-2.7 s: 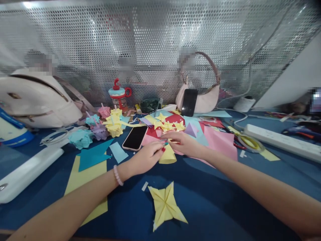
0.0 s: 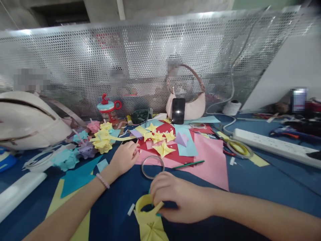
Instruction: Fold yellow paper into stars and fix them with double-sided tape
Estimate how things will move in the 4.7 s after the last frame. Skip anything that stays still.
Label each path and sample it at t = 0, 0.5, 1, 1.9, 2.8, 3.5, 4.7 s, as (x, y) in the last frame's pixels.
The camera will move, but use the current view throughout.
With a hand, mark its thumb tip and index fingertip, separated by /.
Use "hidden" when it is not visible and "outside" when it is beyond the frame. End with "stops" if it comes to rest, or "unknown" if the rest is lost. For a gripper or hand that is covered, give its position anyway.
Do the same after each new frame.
yellow paper strip: (147, 210) (184, 151) (188, 152) (193, 154) stops
roll of double-sided tape: (152, 167) (155, 169) (151, 157) (159, 169) (154, 169) (152, 170) (155, 218)
left hand: (138, 152)/(139, 150) (151, 179)/(152, 177) (149, 175)/(150, 173) (157, 190)/(157, 186) (154, 185)/(155, 186) (151, 185)/(148, 191) (144, 225)/(135, 232)
right hand: (161, 211)/(159, 213) (187, 157)/(185, 158) (186, 165)/(178, 161) (178, 186)/(174, 186) (174, 183)/(174, 187) (177, 183)/(178, 177) (191, 216)/(213, 233)

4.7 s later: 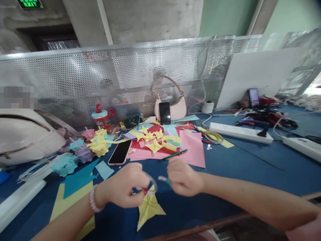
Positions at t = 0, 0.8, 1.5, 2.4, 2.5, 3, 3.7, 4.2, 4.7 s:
yellow paper strip: (173, 141) (157, 153) (143, 163) (149, 162) (149, 162) (153, 170) (153, 172) (151, 174) (157, 172)
roll of double-sided tape: (148, 184) (142, 168) stops
small white piece of tape: (163, 179) (157, 164) (156, 183) (165, 156) (165, 155) (164, 158) (163, 160) (158, 159) (151, 141)
left hand: (140, 187)/(134, 191) (144, 163)/(150, 159) (137, 151)/(143, 151) (140, 153)/(137, 168) (141, 155)/(138, 169) (145, 167)/(149, 160) (143, 168)/(151, 173) (141, 155)/(137, 173) (144, 148)/(148, 149)
right hand: (171, 176)/(184, 182) (165, 164)/(162, 164) (163, 179)/(160, 180) (174, 168)/(176, 168) (173, 167)/(177, 167) (171, 169)/(172, 169) (170, 170)/(170, 170) (165, 170)/(164, 169) (148, 159)/(153, 153)

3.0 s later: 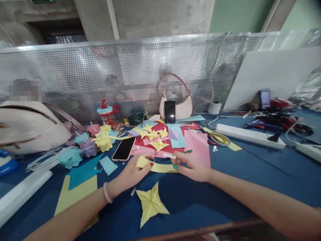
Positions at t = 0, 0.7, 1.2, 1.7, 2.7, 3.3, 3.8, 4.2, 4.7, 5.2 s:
yellow paper strip: (157, 167) (158, 169) (154, 171) (159, 168) (157, 160) (160, 162) stops
small white piece of tape: (170, 156) (169, 158) (163, 157) (156, 138) (163, 137) (159, 143) (157, 144) stops
left hand: (150, 164)/(154, 158) (149, 165)/(156, 170) (146, 152)/(141, 170) (149, 145)/(153, 147) (156, 146)/(157, 152) (158, 149)/(160, 154) stops
right hand: (177, 168)/(177, 168) (176, 169)/(175, 169) (170, 168)/(169, 168) (153, 157)/(158, 151) (166, 141)/(169, 146) (161, 144)/(168, 153) (161, 145)/(168, 153) (161, 146)/(170, 154) stops

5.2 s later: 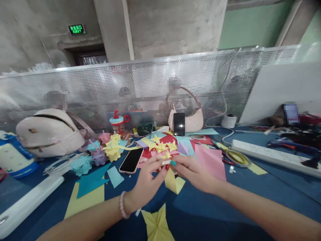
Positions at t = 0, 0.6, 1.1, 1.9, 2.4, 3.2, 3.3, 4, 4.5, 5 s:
yellow paper strip: (171, 182) (170, 184) (170, 183) (169, 184) (166, 182) (163, 180) (163, 180) (173, 181) (166, 175) (165, 173)
left hand: (166, 166)/(170, 173) (165, 166)/(169, 173) (166, 167)/(171, 170) (164, 165)/(165, 176) (165, 162)/(163, 176) (169, 166)/(165, 178) (169, 169)/(165, 180) (173, 180)/(168, 191) (165, 173)/(157, 178) (163, 171)/(162, 177)
right hand: (171, 164)/(181, 173) (171, 165)/(178, 174) (172, 164)/(180, 173) (171, 164)/(177, 176) (168, 163)/(180, 174) (173, 163)/(175, 169) (173, 164)/(169, 165) (188, 138)/(186, 140) (196, 132)/(198, 134) (194, 133)/(194, 133)

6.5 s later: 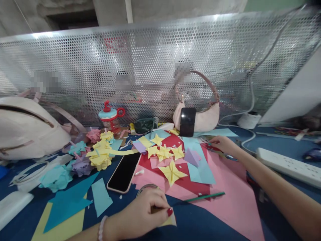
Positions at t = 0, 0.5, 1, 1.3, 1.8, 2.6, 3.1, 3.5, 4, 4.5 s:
yellow paper strip: (170, 219) (171, 221) (170, 222) (170, 221) (171, 222) (171, 224) (172, 225) (170, 217) (150, 207) (161, 212)
left hand: (169, 210)/(166, 225) (168, 213)/(168, 227) (170, 212)/(172, 225) (169, 213)/(170, 227) (169, 214)/(169, 229) (169, 217)/(171, 231) (170, 217)/(172, 231) (169, 209)/(170, 223) (159, 186)/(159, 182) (157, 186)/(164, 195)

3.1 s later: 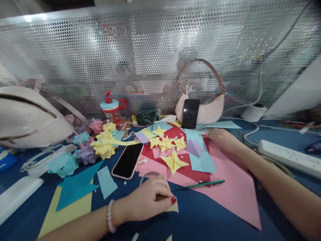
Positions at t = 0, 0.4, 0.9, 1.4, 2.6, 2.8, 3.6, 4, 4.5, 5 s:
yellow paper strip: (174, 206) (172, 199) (154, 190) (165, 193) (170, 198) (171, 191) (178, 201) (146, 227) (151, 227) (150, 230)
left hand: (172, 199)/(174, 211) (172, 192)/(172, 204) (162, 171)/(163, 168) (161, 171)/(168, 179) (177, 198)/(175, 199) (177, 203)/(181, 189) (170, 213)/(174, 203) (155, 175)/(158, 172) (156, 173)/(156, 171) (159, 180)/(163, 182)
right hand: (209, 138)/(204, 138) (208, 137)/(201, 135) (192, 141)/(191, 141) (178, 169)/(187, 181) (189, 194)/(196, 207) (187, 191)/(191, 204) (181, 211)/(193, 229) (181, 203)/(188, 221) (182, 199)/(186, 216) (182, 201)/(187, 218)

